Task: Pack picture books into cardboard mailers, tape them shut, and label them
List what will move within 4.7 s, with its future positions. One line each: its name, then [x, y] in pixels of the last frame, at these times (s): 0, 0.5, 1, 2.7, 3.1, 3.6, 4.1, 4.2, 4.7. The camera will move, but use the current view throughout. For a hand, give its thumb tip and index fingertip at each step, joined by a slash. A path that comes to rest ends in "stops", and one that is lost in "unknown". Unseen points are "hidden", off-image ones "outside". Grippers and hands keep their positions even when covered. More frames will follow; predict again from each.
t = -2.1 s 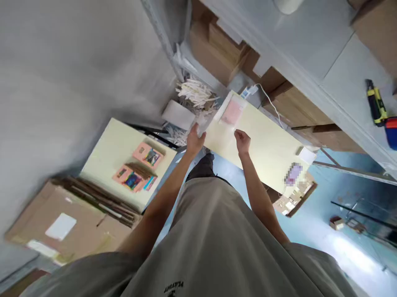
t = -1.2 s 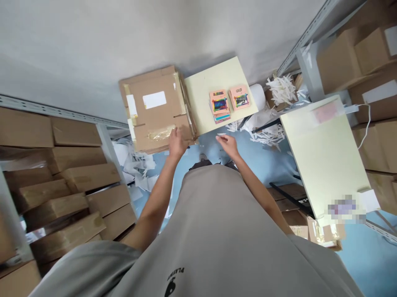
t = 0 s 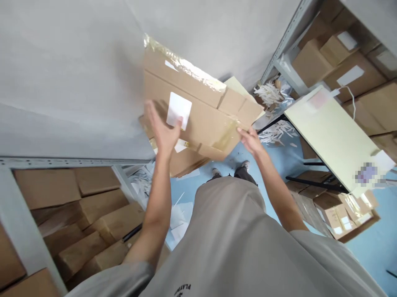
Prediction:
brown cardboard mailer box: [198, 107] [281, 129] [339, 135] [376, 128] [370, 131] [386, 127] [379, 126] stops
left hand: [182, 120]/[152, 101] [259, 112]/[250, 106] [316, 117]/[312, 107] [377, 107]/[359, 108] [369, 112]/[357, 112] [369, 117]/[368, 112] [364, 117]/[375, 98] [366, 115]/[375, 101] [372, 111]/[361, 111]
right hand: [236, 128]/[235, 127] [330, 149]/[324, 143] [390, 155]/[386, 151] outside outside/[388, 135] outside outside outside outside/[396, 140]

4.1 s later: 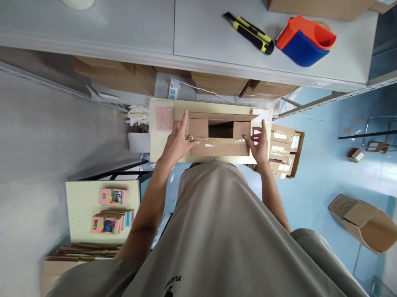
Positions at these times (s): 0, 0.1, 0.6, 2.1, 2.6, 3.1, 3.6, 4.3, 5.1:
brown cardboard mailer box: [218, 136] [218, 137] [220, 137] [200, 138] [200, 138] [200, 138] [200, 138] [200, 138] [193, 142]
orange and blue tape dispenser: [306, 41] [306, 41] [306, 41] [306, 41] [305, 42] [256, 123] [227, 126] [175, 154] [171, 146]
left hand: [200, 140]/[188, 115] [199, 139]/[190, 119] [197, 135]/[194, 133] [246, 104]/[244, 90] [268, 103]/[273, 93] [244, 143]/[238, 137] [214, 150]/[215, 146] [145, 140]/[167, 141] [168, 134]/[171, 141]
right hand: [244, 135]/[257, 119] [245, 136]/[260, 119] [246, 137]/[245, 130] [290, 95]/[295, 76] [298, 55]/[307, 51] [252, 136]/[252, 130] [217, 142]/[224, 132] [176, 169]/[192, 153] [162, 149]/[187, 153]

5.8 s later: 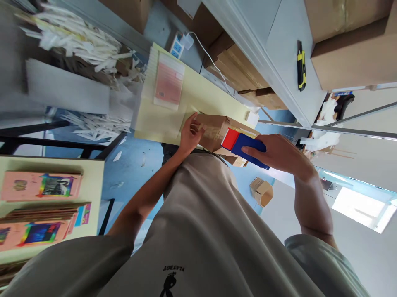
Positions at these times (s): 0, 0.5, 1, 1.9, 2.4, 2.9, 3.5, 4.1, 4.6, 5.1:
brown cardboard mailer box: [216, 134] [221, 134] [225, 136] [237, 139] [234, 135] [231, 134] [224, 134] [225, 131] [275, 144] [275, 144]
orange and blue tape dispenser: [244, 147] [245, 149] [249, 146] [242, 146] [282, 154] [269, 146] [247, 144] [247, 139] [316, 100] [312, 94]
left hand: [210, 127]/[198, 112] [226, 141]/[227, 129] [217, 142]/[222, 132] [214, 136]/[212, 147] [210, 128]/[207, 141] [207, 127]/[205, 140] [203, 127]/[203, 137] [209, 119]/[201, 114] [317, 127]/[318, 112] [275, 119]/[268, 101]
right hand: [240, 147]/[256, 155] [240, 149]/[256, 157] [243, 146]/[255, 151] [237, 146]/[236, 142] [273, 154]/[279, 158] [261, 147]/[267, 150] [245, 144]/[245, 145] [245, 141]/[246, 142] [306, 106]/[305, 102] [304, 104]/[313, 97]

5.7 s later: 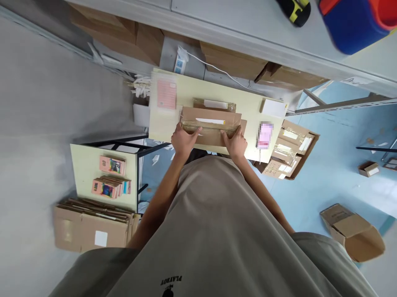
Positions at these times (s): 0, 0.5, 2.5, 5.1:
brown cardboard mailer box: [211, 125] [207, 130] [227, 118] [223, 118]
pink book in translucent sleeve: [166, 93] [166, 93] [166, 93] [114, 68]
left hand: [200, 129]/[186, 124] [181, 124]/[182, 130] unknown
right hand: [220, 129]/[238, 126] [237, 131]/[237, 130] [251, 122]/[263, 109] [133, 96]/[156, 101]

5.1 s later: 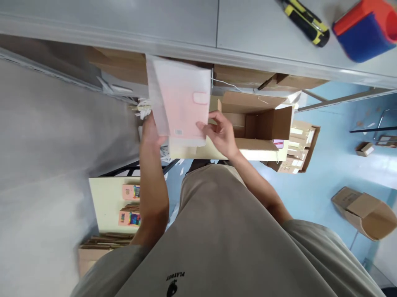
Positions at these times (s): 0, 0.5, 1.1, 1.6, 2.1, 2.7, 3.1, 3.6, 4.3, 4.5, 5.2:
brown cardboard mailer box: [254, 126] [254, 126] [254, 126] [254, 126] [254, 126] [251, 121] [248, 122] [244, 119] [245, 129] stops
pink book in translucent sleeve: [180, 101] [262, 113] [259, 122] [246, 126] [255, 123] [255, 123] [255, 123] hidden hidden hidden hidden
right hand: [194, 122]/[202, 122] [279, 121]/[283, 103] [273, 117]/[263, 113] [264, 120]/[254, 118] [289, 127]/[283, 121] [277, 96]/[278, 94] [273, 97]/[268, 102] [271, 121]/[265, 116] [270, 130]/[268, 127] [269, 130]/[267, 127] [285, 126]/[281, 117]

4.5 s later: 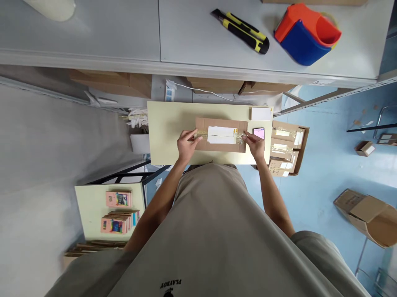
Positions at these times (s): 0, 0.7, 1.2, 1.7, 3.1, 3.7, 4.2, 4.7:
orange and blue tape dispenser: [307, 35] [307, 35] [298, 32] hidden [188, 156] [195, 159] [199, 140] [197, 132]
left hand: [202, 134]/[198, 130] [203, 130]/[200, 120] [278, 78]/[279, 55] [241, 123]/[242, 116] [167, 167]/[173, 155] [174, 147]/[180, 151] [184, 128]/[182, 136] [198, 132]/[197, 135]
right hand: [241, 135]/[242, 132] [251, 131]/[250, 122] [301, 29]/[303, 45] unknown

